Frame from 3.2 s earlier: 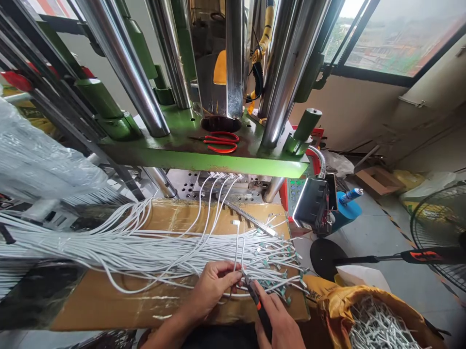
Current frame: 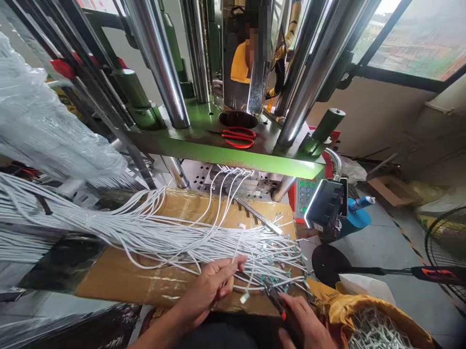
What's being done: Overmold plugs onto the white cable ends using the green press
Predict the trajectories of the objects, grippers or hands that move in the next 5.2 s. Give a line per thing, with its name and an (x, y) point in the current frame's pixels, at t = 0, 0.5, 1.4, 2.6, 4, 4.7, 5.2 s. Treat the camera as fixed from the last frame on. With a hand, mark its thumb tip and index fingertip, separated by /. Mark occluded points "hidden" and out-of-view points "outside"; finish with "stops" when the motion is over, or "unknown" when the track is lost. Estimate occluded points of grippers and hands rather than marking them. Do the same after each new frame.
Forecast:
black and orange cutters: (282, 311) (275, 266) (255, 294) (251, 295) (255, 267) (260, 273) (269, 274)
single white cable with plug: (236, 252) (243, 294) (216, 311) (216, 312) (214, 317) (221, 315) (230, 317)
left hand: (237, 262)/(245, 264) (243, 301)/(248, 302) (235, 259)/(231, 267) (237, 266)/(239, 262) (237, 276)/(240, 273) (247, 282)/(248, 281) (255, 266)/(254, 261)
right hand: (277, 315)/(273, 288) (258, 269)/(261, 259) (257, 306)/(253, 272) (256, 315)/(252, 267) (241, 274)/(242, 264) (248, 280)/(250, 265) (251, 278)/(254, 266)

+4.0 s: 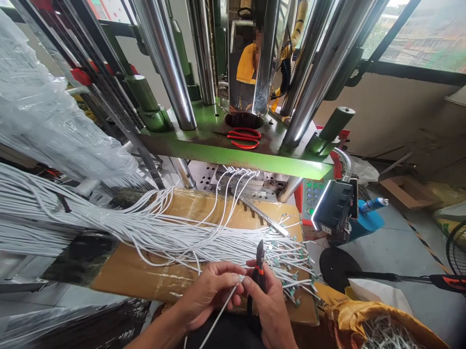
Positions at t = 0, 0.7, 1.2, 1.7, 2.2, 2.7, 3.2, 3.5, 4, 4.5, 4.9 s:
black and orange cutters: (260, 269) (265, 274) (274, 276) (271, 272) (275, 276) (278, 276) (287, 281) (286, 284) (279, 282) (271, 299) (269, 303)
single white cable with plug: (219, 316) (226, 314) (235, 318) (249, 331) (248, 335) (249, 335) (251, 337) (251, 337) (256, 328) (242, 311) (234, 313)
left hand: (242, 276)/(245, 274) (252, 283)/(253, 281) (260, 267)/(259, 262) (259, 266)/(260, 260) (263, 269)/(263, 272) (268, 272)/(268, 275) (280, 275)/(279, 282) (277, 275)/(277, 279) (270, 274)/(272, 276) (261, 270)/(262, 267) (258, 274)/(260, 274)
right hand: (246, 275)/(247, 264) (253, 280)/(255, 266) (255, 279)/(259, 267) (256, 273)/(256, 267) (260, 278)/(257, 275) (265, 276)/(260, 274) (274, 279)/(271, 272) (273, 282)/(270, 273) (263, 282)/(260, 272) (273, 307)/(273, 270) (266, 300)/(264, 284)

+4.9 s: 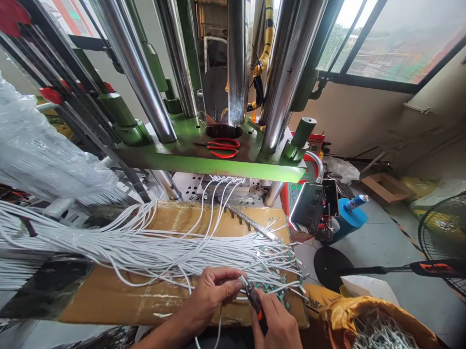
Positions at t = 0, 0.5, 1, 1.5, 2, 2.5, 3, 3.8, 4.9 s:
black and orange cutters: (258, 310) (260, 310) (257, 317) (259, 314) (253, 308) (250, 312) (250, 313) (247, 316) (251, 307)
single white cable with plug: (220, 325) (220, 329) (219, 328) (219, 333) (220, 335) (226, 303) (235, 269) (234, 268) (230, 259)
left hand: (243, 281)/(247, 281) (244, 282)/(249, 277) (242, 290)/(249, 283) (242, 287)/(249, 281) (237, 280)/(241, 274) (235, 283)/(226, 279) (236, 288)/(225, 287) (239, 292)/(241, 293) (233, 275)/(234, 286)
right hand: (255, 307)/(252, 291) (259, 312)/(255, 280) (254, 315)/(247, 311) (259, 321)/(249, 290) (246, 309)/(237, 301) (247, 316)/(243, 284) (249, 312)/(246, 282) (241, 313)/(241, 326) (251, 322)/(248, 286)

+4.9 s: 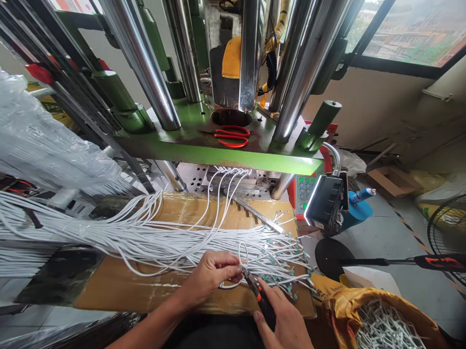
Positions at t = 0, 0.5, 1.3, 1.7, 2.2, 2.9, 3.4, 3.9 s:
black and orange cutters: (260, 298) (260, 299) (261, 299) (261, 301) (259, 301) (257, 300) (289, 317) (302, 302)
single white cable with plug: (240, 252) (239, 251) (241, 250) (243, 249) (244, 249) (240, 241) (247, 286) (238, 242)
left hand: (243, 269)/(244, 279) (240, 271)/(246, 267) (242, 269)/(248, 271) (244, 270)/(245, 275) (244, 275)/(247, 273) (238, 247)/(241, 255) (235, 314)/(236, 348) (245, 252)/(248, 256)

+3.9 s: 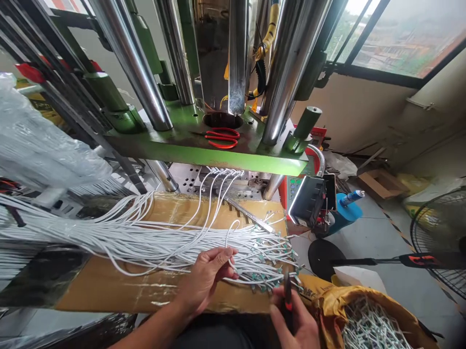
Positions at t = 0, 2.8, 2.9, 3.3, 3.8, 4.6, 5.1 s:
bunch of white cables with molded plugs: (210, 207) (207, 199) (207, 200) (207, 198) (188, 197) (200, 233) (172, 261)
metal mold insert bar: hidden hidden hidden hidden (225, 176) (230, 210) (218, 208)
left hand: (233, 250)/(237, 254) (212, 190)/(217, 190) (212, 189)/(217, 189) (208, 187)/(215, 187) (199, 179)/(206, 183) (205, 225)/(211, 236) (139, 231)/(148, 249)

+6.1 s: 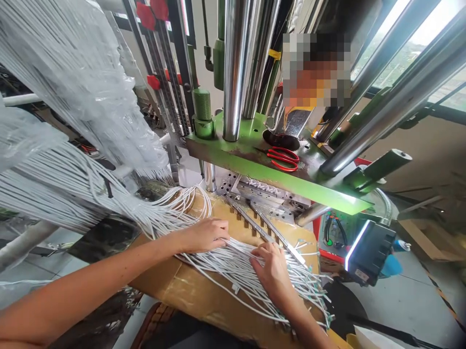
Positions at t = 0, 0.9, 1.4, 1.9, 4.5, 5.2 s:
metal mold insert bar: (249, 220) (249, 220) (249, 220) (249, 220) hidden (245, 240)
bunch of white cables with unmolded ends: (238, 247) (248, 255) (247, 251) (240, 297) (217, 280) (211, 276)
left hand: (226, 243)/(228, 244) (244, 260)/(253, 256) (235, 252)/(254, 245) unknown
right hand: (253, 258)/(250, 256) (257, 261)/(252, 254) (265, 257)/(257, 255) (278, 288)/(273, 288) unknown

